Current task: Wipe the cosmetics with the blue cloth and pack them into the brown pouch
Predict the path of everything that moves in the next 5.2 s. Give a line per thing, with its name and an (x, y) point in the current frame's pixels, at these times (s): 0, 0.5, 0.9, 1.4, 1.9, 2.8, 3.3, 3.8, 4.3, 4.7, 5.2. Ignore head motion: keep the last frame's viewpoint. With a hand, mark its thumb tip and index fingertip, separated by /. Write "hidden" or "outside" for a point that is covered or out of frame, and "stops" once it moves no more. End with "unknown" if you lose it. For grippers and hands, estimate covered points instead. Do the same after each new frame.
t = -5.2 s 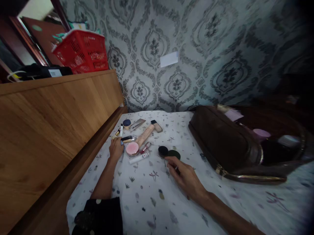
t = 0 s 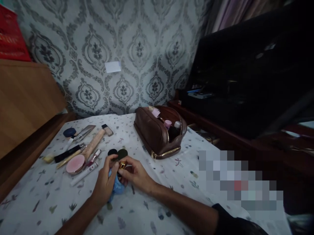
blue cloth: (117, 185) (111, 185) (113, 188) (112, 184) (114, 181) (110, 181) (110, 181) (108, 182) (107, 187) (109, 187) (114, 187)
amber cosmetic tube with gold cap: (122, 168) (120, 168) (123, 163) (119, 160) (119, 166) (119, 169) (118, 170) (117, 169) (113, 176) (115, 179) (123, 164)
left hand: (116, 162)/(117, 158) (111, 156)/(117, 165) (124, 168)/(120, 165) (121, 165)/(115, 160) (115, 157)/(117, 159) (114, 159)/(115, 162) (112, 159)/(112, 163) (110, 158)/(111, 162) (110, 158)/(106, 170) (112, 160)/(108, 171) (116, 161)/(117, 161)
right hand: (117, 170)/(118, 167) (118, 168)/(119, 165) (123, 163)/(122, 158) (118, 173)/(115, 156) (120, 176)/(121, 173) (118, 174)/(117, 169) (118, 173)/(116, 167) (116, 170)/(116, 165) (110, 185)/(114, 178) (112, 186)/(114, 182) (117, 179)/(121, 167)

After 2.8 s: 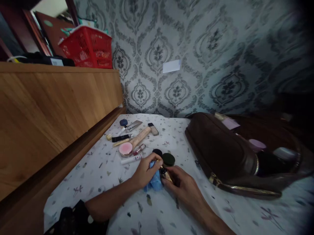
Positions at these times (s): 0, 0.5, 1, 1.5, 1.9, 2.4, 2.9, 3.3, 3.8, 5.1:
blue cloth: (155, 180) (154, 179) (153, 180) (153, 184) (154, 185) (160, 188) (167, 192) (263, 209) hidden hidden
amber cosmetic tube with gold cap: (165, 174) (164, 173) (163, 172) (160, 177) (163, 182) (176, 171) (191, 181) outside (287, 159) hidden
left hand: (162, 160)/(162, 163) (160, 160)/(158, 163) (158, 158)/(158, 162) (159, 158)/(153, 168) (161, 160)/(155, 170) (165, 163)/(165, 164) (176, 162)/(176, 169) (263, 201)/(261, 173) (251, 201)/(259, 190) (150, 157)/(153, 155)
right hand: (164, 178)/(162, 172) (163, 177)/(161, 170) (163, 173)/(161, 168) (158, 184)/(159, 179) (160, 186)/(159, 183) (168, 183)/(169, 172) (186, 177)/(183, 166) outside (275, 167)/(263, 157) (247, 168)/(253, 171)

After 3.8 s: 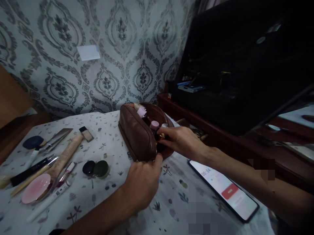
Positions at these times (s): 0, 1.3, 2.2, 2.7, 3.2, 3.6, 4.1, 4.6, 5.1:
blue cloth: hidden hidden hidden (55, 217) (81, 211) (72, 203) (65, 196) (71, 208) (66, 211)
amber cosmetic tube with gold cap: (161, 136) hidden (155, 146) stops
pink lip gloss with silver cap: (66, 174) (66, 174) (71, 172) (83, 195) (97, 194) (92, 194) (86, 193) (86, 192) (84, 195)
left hand: (155, 170)/(158, 158) (76, 180)/(82, 172) (61, 181)/(65, 175) (70, 190)/(73, 190) (85, 211)/(91, 199) (80, 197)/(74, 174) (69, 184)/(68, 180) (74, 199)/(76, 204) (61, 211)/(72, 203)
right hand: (161, 139)/(156, 135) (142, 158)/(150, 153) (73, 198)/(86, 201) (75, 206)/(82, 196) (90, 203)/(85, 186) (71, 215)/(69, 196) (75, 203)/(85, 186) (77, 206)/(87, 188) (77, 203)/(86, 184)

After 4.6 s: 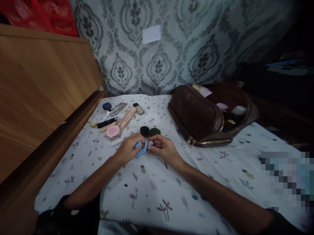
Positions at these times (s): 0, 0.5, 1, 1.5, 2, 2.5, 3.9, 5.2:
blue cloth: (141, 148) (135, 149) (143, 148) (134, 148) (135, 151) (133, 148) (137, 153) (151, 158)
pink lip gloss with silver cap: (149, 143) (146, 145) (149, 144) (144, 145) (143, 145) (143, 145) (146, 145) (182, 137)
left hand: (143, 143)/(144, 146) (133, 148)/(139, 146) (138, 146)/(146, 146) (130, 145)/(137, 145) (132, 146)/(139, 147) (130, 145)/(136, 145) (140, 145)/(140, 140) (158, 142)/(157, 146)
right hand: (146, 147)/(149, 141) (147, 145)/(149, 138) (145, 149)/(148, 143) (146, 146)/(145, 142) (145, 149)/(144, 141) (145, 148)/(145, 143) (145, 149)/(144, 143) (186, 136)/(184, 128)

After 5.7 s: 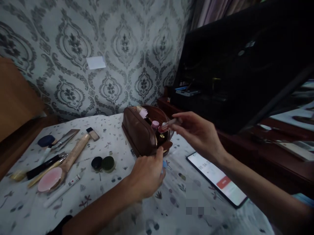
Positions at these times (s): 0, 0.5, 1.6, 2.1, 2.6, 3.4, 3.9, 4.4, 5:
blue cloth: (164, 166) (162, 170) (102, 174) (93, 183) (81, 193) (66, 187) (69, 195) (79, 196) (84, 198)
pink lip gloss with silver cap: (143, 151) (162, 136) hidden hidden hidden hidden hidden hidden hidden
slim white cosmetic tube: (62, 191) (62, 191) (62, 191) (62, 191) (70, 190) (84, 189) (81, 201) (95, 182) (99, 171)
left hand: (162, 168)/(161, 146) (154, 171)/(161, 151) (99, 172)/(105, 165) (97, 208)/(101, 199) (78, 190)/(84, 181) (65, 176)/(71, 167) (72, 177)/(76, 175) (82, 180)/(84, 173) (86, 183)/(91, 178)

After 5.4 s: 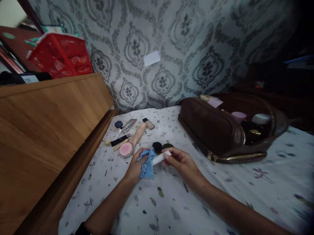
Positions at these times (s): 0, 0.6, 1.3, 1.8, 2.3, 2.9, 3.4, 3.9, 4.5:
blue cloth: (148, 164) (150, 166) (149, 167) (147, 165) (143, 160) (152, 168) (187, 171) (241, 208) (220, 211)
slim white cosmetic tube: (161, 157) (165, 155) (162, 155) (162, 156) (158, 154) (163, 162) (223, 159) (301, 122) hidden
left hand: (151, 154)/(149, 152) (153, 158)/(151, 160) (151, 156)/(150, 161) (148, 154)/(148, 160) (143, 152)/(143, 147) (156, 166)/(152, 167) (192, 170)/(193, 163) (221, 199)/(242, 200) (210, 206)/(220, 200)
right hand: (163, 152)/(162, 153) (165, 150)/(166, 154) (164, 151)/(163, 151) (164, 153)/(163, 154) (164, 151)/(164, 152) (160, 161)/(159, 162) (221, 156)/(211, 159) (297, 117)/(302, 116) (257, 127)/(253, 133)

